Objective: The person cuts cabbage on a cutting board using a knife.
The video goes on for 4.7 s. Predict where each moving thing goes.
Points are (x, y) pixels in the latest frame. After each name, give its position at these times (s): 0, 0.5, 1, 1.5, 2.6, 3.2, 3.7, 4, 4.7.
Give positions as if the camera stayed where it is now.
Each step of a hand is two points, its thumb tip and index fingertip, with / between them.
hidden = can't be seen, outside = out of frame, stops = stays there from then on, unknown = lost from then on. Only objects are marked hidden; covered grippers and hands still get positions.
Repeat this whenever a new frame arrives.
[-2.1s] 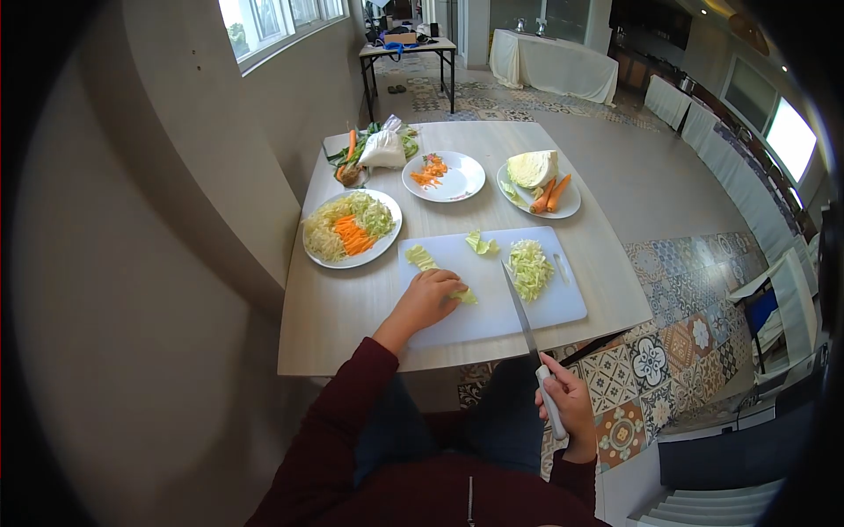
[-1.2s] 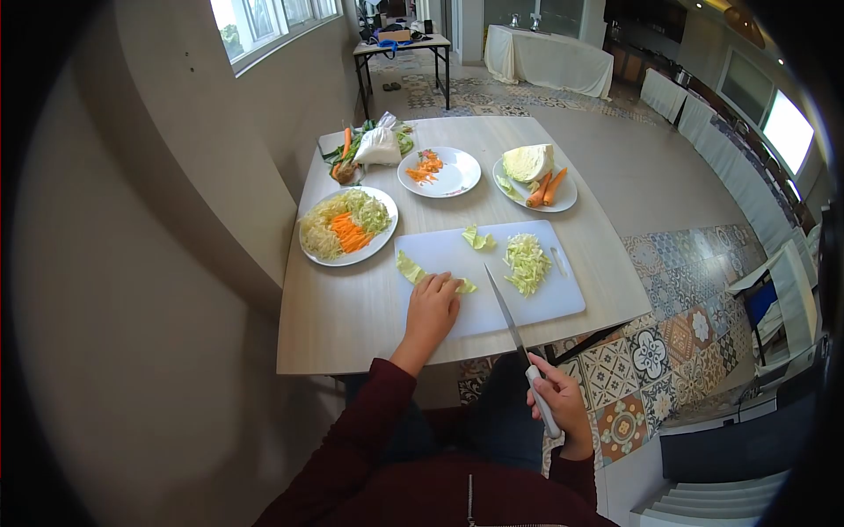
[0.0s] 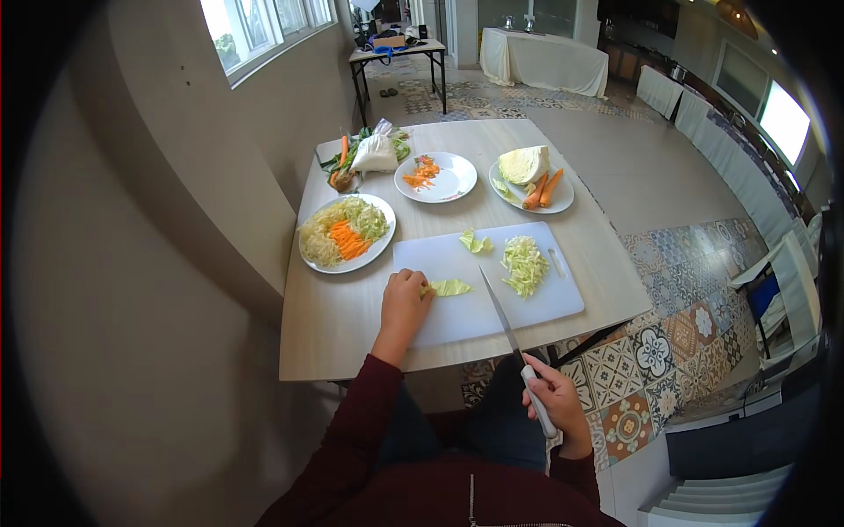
white-handled kitchen knife: (517, 352) (514, 354) (498, 347) (491, 344) (492, 341) (495, 355) (482, 338) (489, 351) (484, 334)
left hand: (429, 292)/(423, 278) (433, 291)/(428, 275) (459, 309)/(460, 289) (460, 309)/(460, 289) stops
right hand: (529, 382)/(524, 356) (527, 382)/(521, 355) (509, 383)/(505, 350) (495, 372)/(495, 340) (499, 366)/(496, 336) (500, 377)/(497, 348) (484, 357)/(483, 329) (493, 378)/(493, 347) (489, 352)/(484, 325)

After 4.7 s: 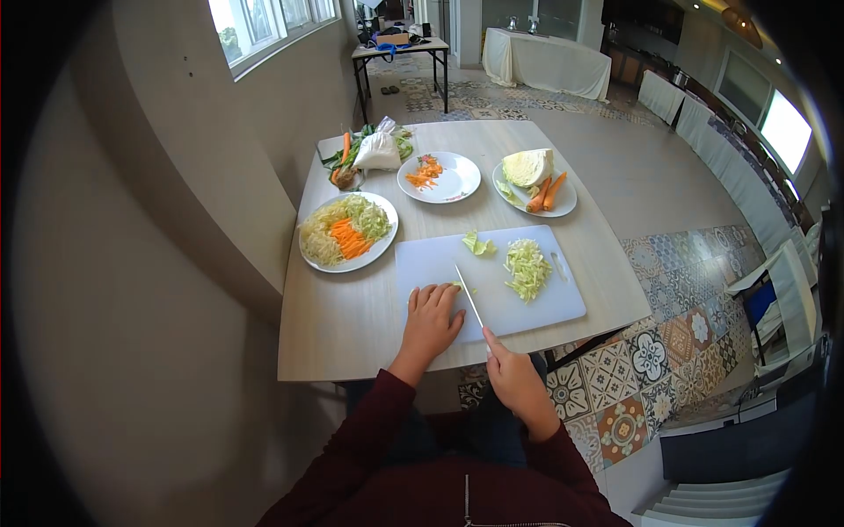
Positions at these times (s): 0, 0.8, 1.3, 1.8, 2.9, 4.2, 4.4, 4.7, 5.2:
white-handled kitchen knife: (487, 337) (493, 346) (496, 357) (483, 338) (492, 344) (496, 358) (488, 343) (483, 337) (499, 363)
right hand: (492, 356)/(488, 328) (502, 371)/(498, 344) (501, 381)/(499, 351) (487, 358)/(484, 329) (502, 369)/(498, 342) (502, 381)/(498, 354) (495, 367)/(491, 339) (486, 353)/(483, 325) (507, 386)/(502, 357)

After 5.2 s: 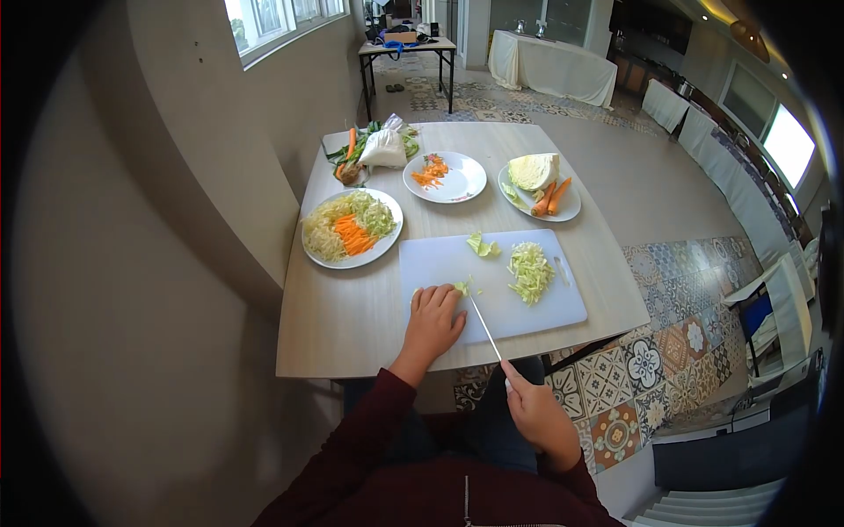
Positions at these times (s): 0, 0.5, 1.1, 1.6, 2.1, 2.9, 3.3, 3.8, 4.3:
white-handled kitchen knife: (502, 365) (485, 338) (494, 348) (492, 353) (491, 343) (492, 356) (495, 344) (493, 346) (490, 350)
right hand: (509, 388)/(505, 359) (488, 356)/(485, 328) (499, 368)/(496, 341) (497, 376)/(494, 348) (500, 365)/(492, 340) (497, 380)/(495, 352) (500, 365)/(497, 339) (500, 368)/(496, 343) (496, 373)/(493, 346)

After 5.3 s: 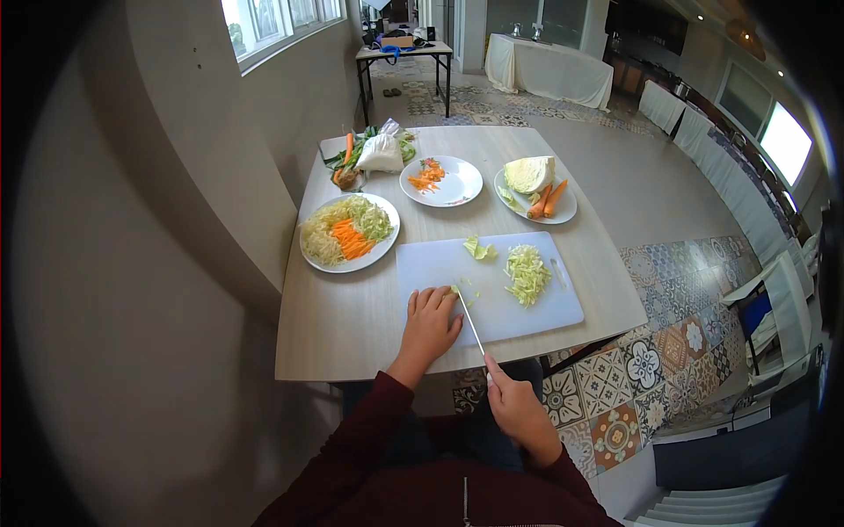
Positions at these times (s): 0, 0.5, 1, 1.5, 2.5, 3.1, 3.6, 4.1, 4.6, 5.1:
white-handled kitchen knife: (485, 358) (479, 345) (486, 351) (493, 351) (479, 341) (499, 365) (516, 377) (538, 359) (521, 352) (502, 348)
right hand: (491, 382)/(488, 352) (482, 370)/(481, 340) (493, 382)/(489, 354) (502, 379)/(499, 353) (481, 352)/(479, 328) (511, 391)/(507, 366) (531, 405)/(525, 380) (546, 395)/(545, 374) (532, 378)/(529, 358) (513, 375)/(511, 355)

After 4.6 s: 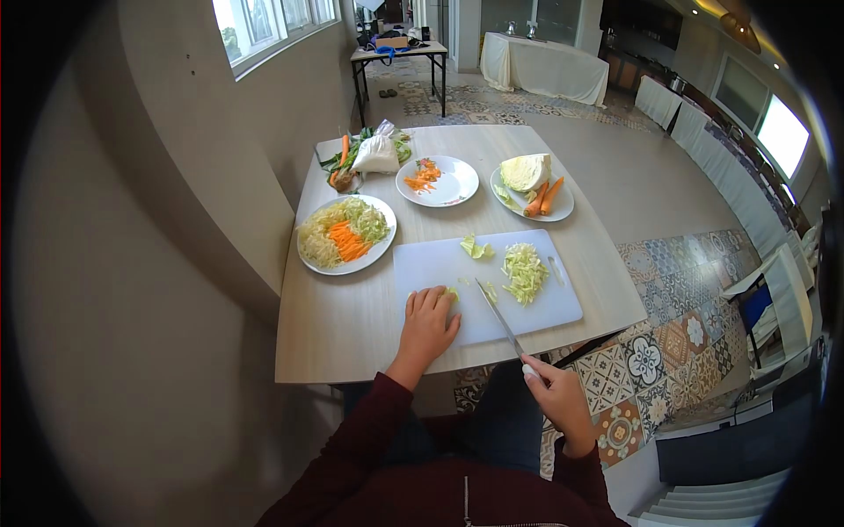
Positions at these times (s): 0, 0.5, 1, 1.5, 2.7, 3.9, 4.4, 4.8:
white-handled kitchen knife: (520, 350) (500, 347) (523, 352) (548, 352) (541, 347) (544, 336) (527, 339) (522, 338)
long cabbage leaf strip: (451, 294) (450, 293) (451, 293) (450, 293) (462, 296) (462, 302) stops
right hand: (531, 376)/(528, 356) (511, 374)/(509, 354) (527, 371)/(526, 354) (558, 365)/(553, 347) (547, 365)/(545, 345) (544, 361)/(559, 369) (535, 363)/(546, 374) (529, 364)/(538, 375)

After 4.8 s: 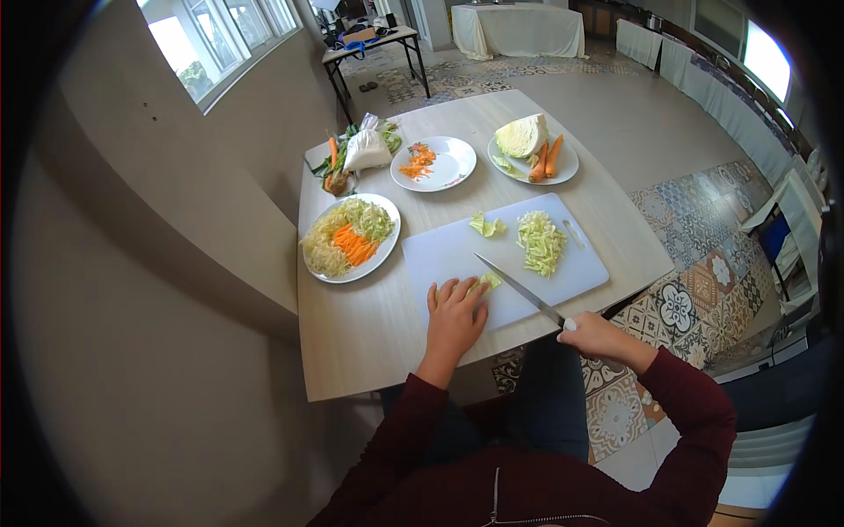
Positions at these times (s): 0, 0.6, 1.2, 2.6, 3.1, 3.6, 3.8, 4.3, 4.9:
white-handled kitchen knife: (550, 312) (545, 321) (543, 326) (543, 330) (557, 339) (553, 335) (549, 333) (539, 338) (533, 326)
right hand: (561, 338)/(572, 348) (561, 347)/(570, 355) (555, 344)/(569, 355) (552, 354)/(570, 358) (569, 363)/(584, 368) (564, 358)/(579, 364) (560, 359)/(573, 366) (550, 362)/(565, 368) (539, 343)/(555, 351)

